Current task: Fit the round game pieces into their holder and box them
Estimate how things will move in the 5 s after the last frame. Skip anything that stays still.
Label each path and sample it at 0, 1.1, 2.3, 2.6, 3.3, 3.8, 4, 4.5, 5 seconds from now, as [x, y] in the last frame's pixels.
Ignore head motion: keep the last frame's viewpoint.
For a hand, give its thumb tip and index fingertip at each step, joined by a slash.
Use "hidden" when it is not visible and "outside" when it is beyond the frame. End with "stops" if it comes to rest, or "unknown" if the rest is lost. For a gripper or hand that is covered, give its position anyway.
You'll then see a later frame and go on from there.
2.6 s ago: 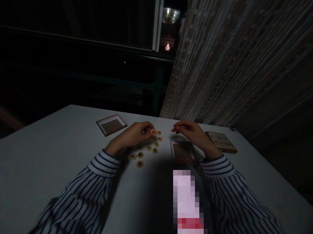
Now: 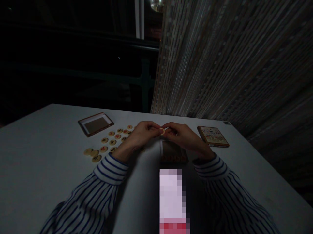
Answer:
round wooden game piece with red character: [162, 132] [166, 142] [164, 150] [164, 151] stops
left hand: [166, 131]/[162, 130] [161, 136]/[161, 134] [158, 144]/[160, 142] [158, 145]/[160, 141] [153, 136]/[154, 132] [146, 128]/[147, 130] [145, 126]/[145, 129] [142, 122]/[141, 124] [136, 119]/[135, 120]
right hand: [164, 134]/[160, 130] [167, 143]/[166, 143] [167, 150]/[166, 153] [168, 150]/[165, 153] [173, 144]/[168, 146] [172, 139]/[171, 140] [172, 138]/[170, 137] [173, 137]/[170, 135] [172, 136]/[170, 134]

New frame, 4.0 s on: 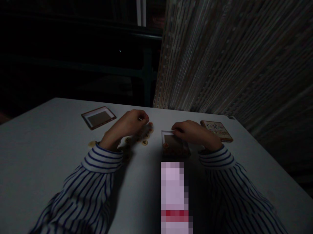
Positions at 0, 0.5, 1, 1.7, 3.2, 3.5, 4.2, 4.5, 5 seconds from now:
round wooden game piece with red character: [132, 121] [132, 121] [132, 121] [132, 121] [132, 121] [132, 118] [131, 112] [132, 110] [141, 114]
left hand: [148, 119]/[148, 122] [144, 116]/[143, 117] [138, 112]/[137, 114] [129, 106]/[128, 107] [116, 113]/[118, 114] [116, 113]/[119, 113] [117, 108]/[118, 105] [125, 107]/[129, 108] [140, 112]/[144, 110]

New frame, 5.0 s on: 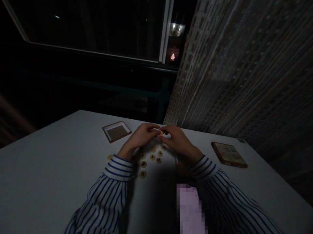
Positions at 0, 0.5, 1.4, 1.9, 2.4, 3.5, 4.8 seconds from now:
round wooden game piece with red character: [160, 133] [166, 134] [184, 137] [189, 139] stops
left hand: [161, 132]/[163, 130] [167, 133]/[167, 130] [186, 136]/[183, 135] [193, 140]/[189, 138] [192, 141]/[188, 136] [191, 143]/[190, 141] [190, 142]/[188, 140]
right hand: [160, 137]/[158, 131] [178, 141]/[176, 135] [194, 143]/[189, 138] [195, 140]/[190, 136] [193, 141]/[189, 139] stops

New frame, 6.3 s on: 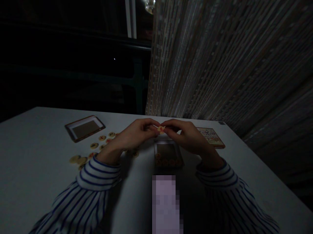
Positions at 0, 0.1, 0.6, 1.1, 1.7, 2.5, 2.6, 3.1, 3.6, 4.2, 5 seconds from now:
round wooden game piece with red character: [161, 129] [161, 130] [163, 134] [167, 147] [164, 152] hidden hidden hidden hidden [164, 156] [164, 156]
left hand: [162, 132]/[163, 128] [163, 132]/[163, 129] [162, 135]/[163, 131] [153, 143]/[155, 138] [155, 147]/[156, 144] [154, 149]/[157, 150] [154, 149]/[157, 151] [156, 153]/[155, 157] [155, 153]/[156, 158] [154, 152]/[159, 154] [154, 152]/[157, 155]
right hand: [166, 130]/[160, 127] [165, 132]/[160, 128] [163, 138]/[160, 133] [169, 148]/[168, 148] [166, 153]/[167, 152] [168, 155]/[167, 155] [168, 155]/[166, 155] [168, 156]/[166, 154] [169, 155]/[167, 153] [175, 140]/[176, 140] [178, 137]/[177, 138]

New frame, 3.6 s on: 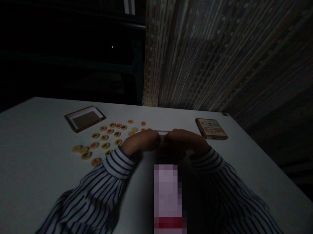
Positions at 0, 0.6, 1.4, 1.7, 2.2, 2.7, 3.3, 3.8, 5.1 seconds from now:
left hand: [157, 143]/[158, 148] [156, 142]/[160, 144] [155, 142]/[158, 145] [153, 132]/[157, 134] [138, 166]/[141, 158] [142, 182]/[147, 172] [141, 183]/[147, 177] [101, 173]/[104, 168] [86, 170]/[93, 163]
right hand: [170, 145]/[169, 144] [177, 131]/[178, 131] [180, 128]/[179, 129] [182, 122]/[179, 122] [180, 160]/[175, 158] [170, 176]/[165, 171] [170, 175]/[167, 173] [161, 167]/[156, 165] [95, 166]/[99, 159]

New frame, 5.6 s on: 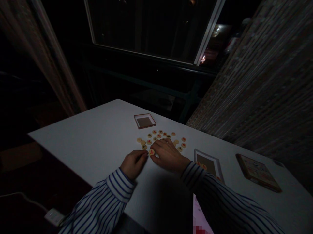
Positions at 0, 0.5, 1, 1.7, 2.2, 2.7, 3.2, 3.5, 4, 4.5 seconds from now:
round wooden game piece with red character: [152, 152] [156, 155] [166, 155] [182, 157] [194, 158] [206, 157] [209, 163] [210, 165] [213, 167] [215, 167]
left hand: [147, 154]/[149, 153] [156, 154]/[156, 153] [167, 154]/[165, 152] [182, 156]/[180, 151] [197, 160]/[190, 154] [211, 157]/[203, 154] [210, 160]/[206, 159] [209, 162]/[208, 161] [210, 165]/[210, 165] [197, 161]/[197, 160]
right hand: [152, 154]/[152, 152] [156, 158]/[156, 153] [174, 161]/[173, 152] [202, 169]/[200, 162] [216, 170]/[214, 166] [220, 170]/[216, 166] [218, 171]/[214, 167] [213, 169]/[207, 167] [214, 168]/[205, 171] [215, 170]/[213, 165]

